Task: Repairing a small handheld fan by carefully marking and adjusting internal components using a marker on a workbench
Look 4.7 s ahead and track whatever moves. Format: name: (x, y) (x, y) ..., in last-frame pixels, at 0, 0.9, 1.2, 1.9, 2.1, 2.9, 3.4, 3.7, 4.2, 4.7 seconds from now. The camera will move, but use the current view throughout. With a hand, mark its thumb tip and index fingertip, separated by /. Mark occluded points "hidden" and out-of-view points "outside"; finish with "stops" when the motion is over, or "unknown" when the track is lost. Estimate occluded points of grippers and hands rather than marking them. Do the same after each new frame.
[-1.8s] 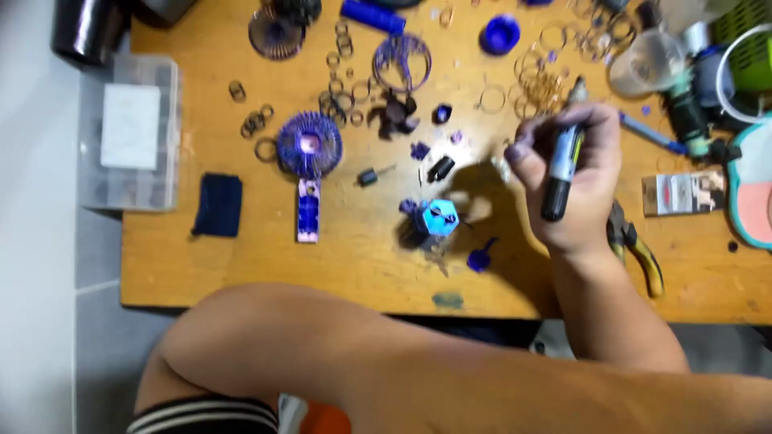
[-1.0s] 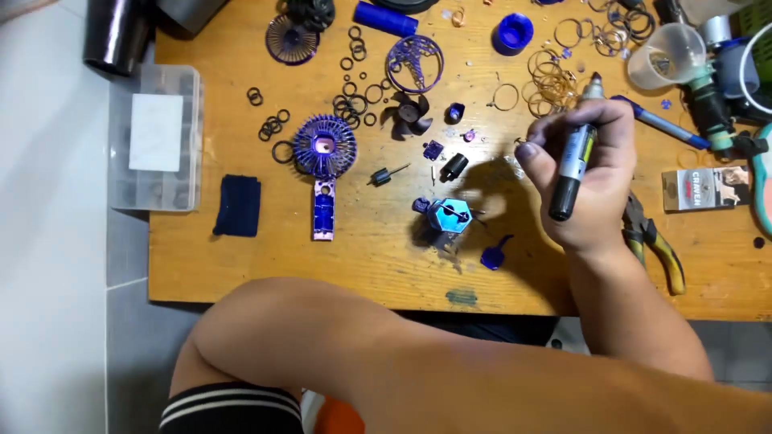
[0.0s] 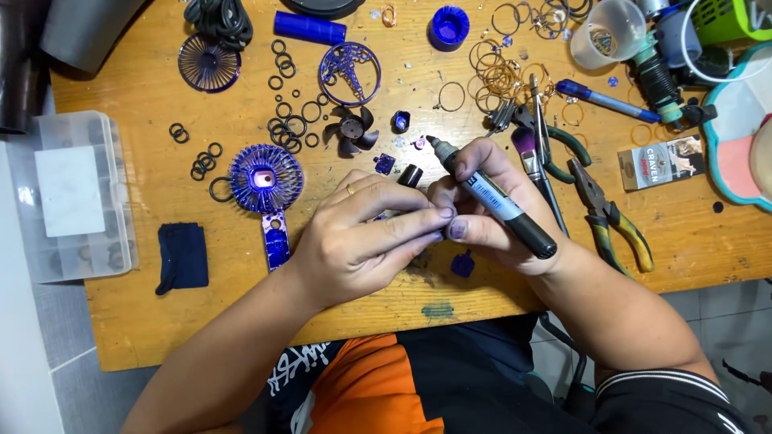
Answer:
black and silver marker: (492, 198) (529, 241) (535, 246) (538, 247) (535, 248) (544, 249) (541, 254) (546, 255) (549, 258) (568, 240)
small three-lobed metal rotor plate: (450, 188) (419, 191) (424, 196) (425, 195) (425, 196) (426, 205) (421, 205) (423, 211) stops
left hand: (438, 230)/(447, 213) (408, 196)/(417, 173) (416, 197)/(423, 179) (413, 198)/(427, 179) (413, 199)/(427, 178) (423, 207)/(425, 190) (425, 211)/(418, 194) (425, 216)/(420, 201) stops
right hand: (454, 229)/(468, 180) (467, 232)/(472, 195) (465, 235)/(472, 198) (466, 234)/(475, 200) (465, 237)/(472, 202) (471, 242)/(476, 204) (470, 247)/(478, 206) (476, 247)/(482, 206) (477, 253)/(477, 213) (499, 245)/(494, 206)

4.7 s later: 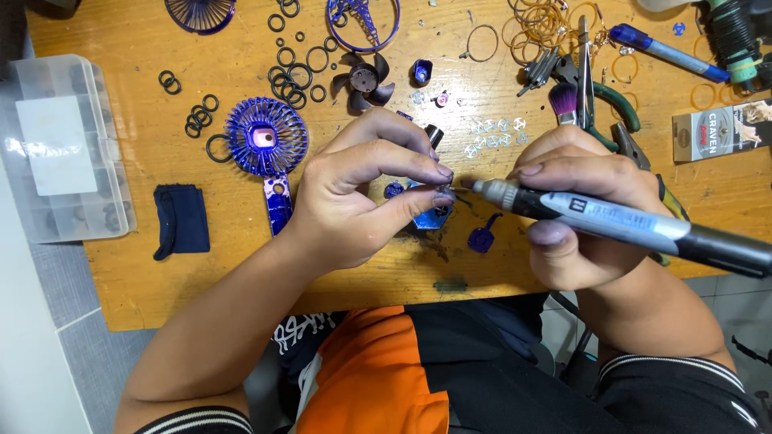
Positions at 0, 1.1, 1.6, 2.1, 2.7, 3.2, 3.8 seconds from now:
black and silver marker: (621, 224) (596, 243) (600, 239) (598, 240) (598, 241) (598, 239) (580, 195)
left hand: (450, 193)/(441, 176) (455, 196)/(443, 178) (451, 192)/(450, 174) (451, 198)/(454, 165) (452, 197)/(455, 164) (449, 199)/(441, 123) (451, 202)/(444, 109)
right hand: (533, 226)/(530, 179) (513, 236)/(512, 187) (514, 231)/(515, 183) (513, 234)/(514, 186) (512, 231)/(515, 182) (513, 226)/(516, 178) (534, 183)/(560, 148)

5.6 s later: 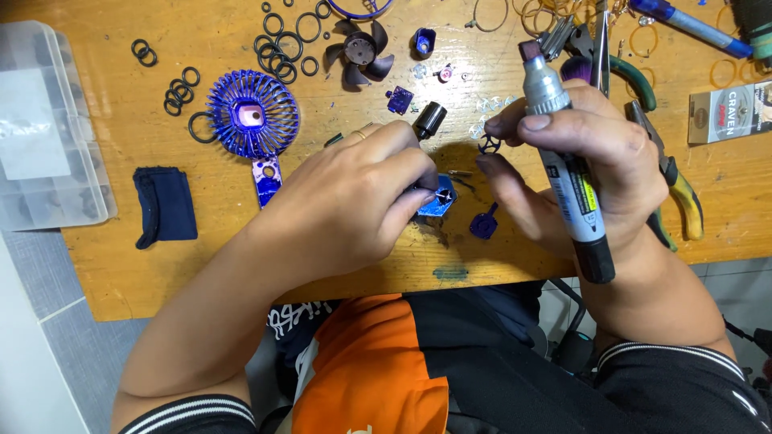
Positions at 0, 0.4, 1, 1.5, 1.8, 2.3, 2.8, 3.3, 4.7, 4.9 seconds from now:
black and silver marker: (568, 169) (565, 173) (578, 173) (592, 178) (580, 186) (573, 199) (564, 210) (558, 211) (568, 216) (569, 219)
small three-lobed metal rotor plate: (489, 145) (485, 151) (486, 160) (487, 174) (479, 178) (482, 180) (477, 181) (474, 182) (475, 190) (476, 193)
thin metal rotor shaft with plates: (439, 195) (457, 207) (468, 210) (462, 179) (462, 176) (464, 176) (466, 178) (467, 180) (466, 186) (466, 189)
left hand: (428, 196)/(418, 186) (429, 187)/(435, 189) (442, 201)/(446, 197) (431, 178)/(441, 173) (411, 175)/(437, 171) (425, 178)/(438, 171) (433, 176)/(440, 171) (432, 177)/(441, 173) (438, 190)/(446, 178) (438, 195)/(446, 179)
right hand: (487, 155)/(535, 132) (488, 165)/(537, 134) (489, 183)/(549, 131) (498, 191)/(572, 136) (491, 200)/(554, 151) (490, 205)/(545, 170) (480, 212)/(549, 187) (474, 210)/(547, 190) (563, 189)/(506, 167) (565, 189)/(501, 169)

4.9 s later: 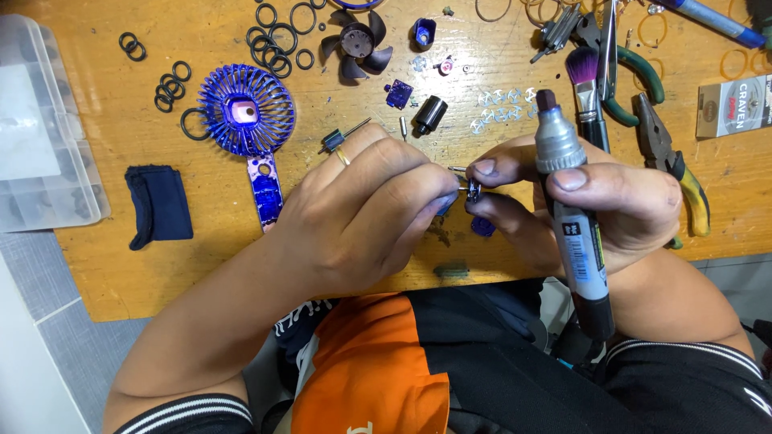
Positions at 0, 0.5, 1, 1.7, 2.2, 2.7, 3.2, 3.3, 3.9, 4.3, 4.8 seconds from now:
black and silver marker: (573, 218) (571, 223) (572, 228) (573, 232) (573, 237) (573, 235) (571, 218) (570, 215) (566, 211) stops
small three-lobed metal rotor plate: (476, 190) (476, 191) (475, 192) (474, 193) (473, 193) (473, 193) (473, 189) (475, 187) (472, 181) (471, 181) (472, 175)
thin metal rotor shaft with plates: (467, 189) (467, 191) (467, 192) (467, 192) (467, 193) (467, 193) (468, 189) (470, 187) (467, 183) (466, 182) (467, 174)
left hand: (437, 195)/(446, 179) (438, 192)/(446, 179) (438, 192)/(445, 182) (437, 193)/(447, 183) (430, 197)/(450, 181) (433, 197)/(450, 182) (438, 195)/(448, 180) (438, 193)/(448, 179) (440, 191)/(445, 179) (440, 190)/(444, 175) (442, 171)/(450, 160)
right hand: (569, 187)/(503, 165) (569, 189)/(499, 166) (564, 192)/(504, 171) (559, 194)/(503, 174) (524, 216)/(529, 163) (533, 213)/(504, 182) (570, 185)/(503, 157) (527, 222)/(528, 167) (479, 203)/(553, 162) (479, 199)/(554, 159) (478, 195)/(542, 160)

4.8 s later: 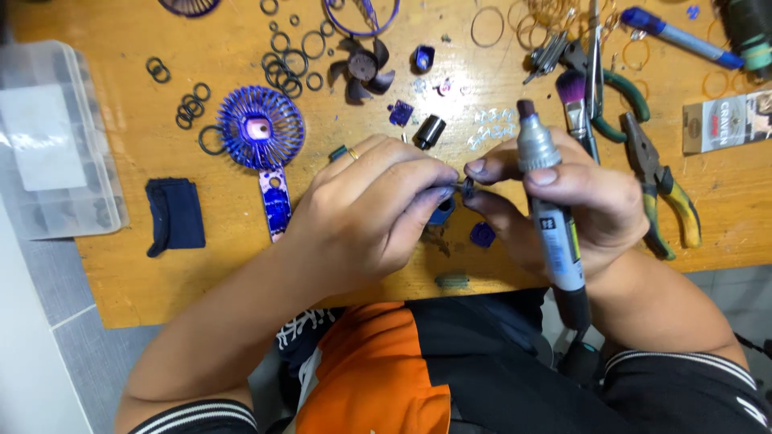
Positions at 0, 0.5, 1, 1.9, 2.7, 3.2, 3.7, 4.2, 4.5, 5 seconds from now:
black and silver marker: (552, 219) (643, 235) (620, 236) (616, 232) (618, 238) (619, 243) (622, 231) (627, 241) stops
small three-lobed metal rotor plate: (468, 188) (452, 172) (456, 171) (457, 172) (454, 177) stops
thin metal rotor shaft with plates: (463, 187) (447, 172) (452, 171) (454, 172) (452, 177) stops
left hand: (440, 184)/(448, 175) (428, 168)/(440, 159) (427, 167)/(439, 158) (426, 168)/(443, 160) (426, 174)/(443, 163) (424, 174)/(444, 165) (427, 172)/(447, 166) (421, 174)/(445, 168) stops
right hand: (475, 207)/(530, 175) (541, 224)/(552, 170) (512, 221)/(525, 174) (509, 225)/(519, 174) (513, 221)/(528, 175) (512, 224)/(524, 178) (513, 221)/(524, 174) (516, 226)/(529, 178) (512, 222)/(525, 178) (512, 221)/(523, 181)

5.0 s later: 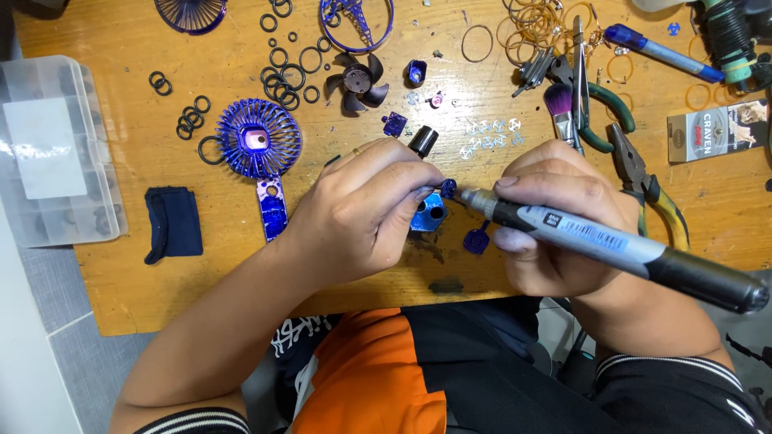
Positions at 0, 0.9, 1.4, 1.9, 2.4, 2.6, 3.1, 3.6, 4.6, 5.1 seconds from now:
black and silver marker: (606, 244) (483, 152) (477, 150) (549, 144) (579, 155) (582, 163) (577, 162) (534, 154) (595, 142) (602, 235)
small three-lobed metal rotor plate: (449, 188) (441, 170) (442, 167) (444, 167) (450, 175) (457, 179) (460, 187) (455, 197) (453, 186) (449, 178)
thin metal rotor shaft with plates: (444, 187) (436, 170) (437, 167) (441, 166) (445, 174) (451, 179) (454, 187) (450, 196) (449, 186) (446, 178)
small three-lobed metal rotor plate: hidden hidden hidden (468, 164) (476, 174) (475, 179) (467, 185) (461, 198) (457, 186) (454, 178)
left hand: (413, 180)/(437, 175) (417, 172)/(429, 164) (418, 168)/(428, 159) (420, 176)/(430, 164) (426, 176)/(436, 167) (428, 177)/(440, 167) (425, 179)/(445, 173) (418, 175)/(444, 179) (422, 176)/(438, 175) (421, 172)/(437, 167)
right hand: (502, 224)/(511, 186) (496, 163)/(459, 125) (494, 176)/(448, 132) (476, 176)/(524, 114) (482, 185)/(555, 108) (485, 186)/(550, 111) (478, 194)/(536, 107) (473, 205)/(509, 108) (525, 173)/(555, 80) (521, 230)/(529, 172)

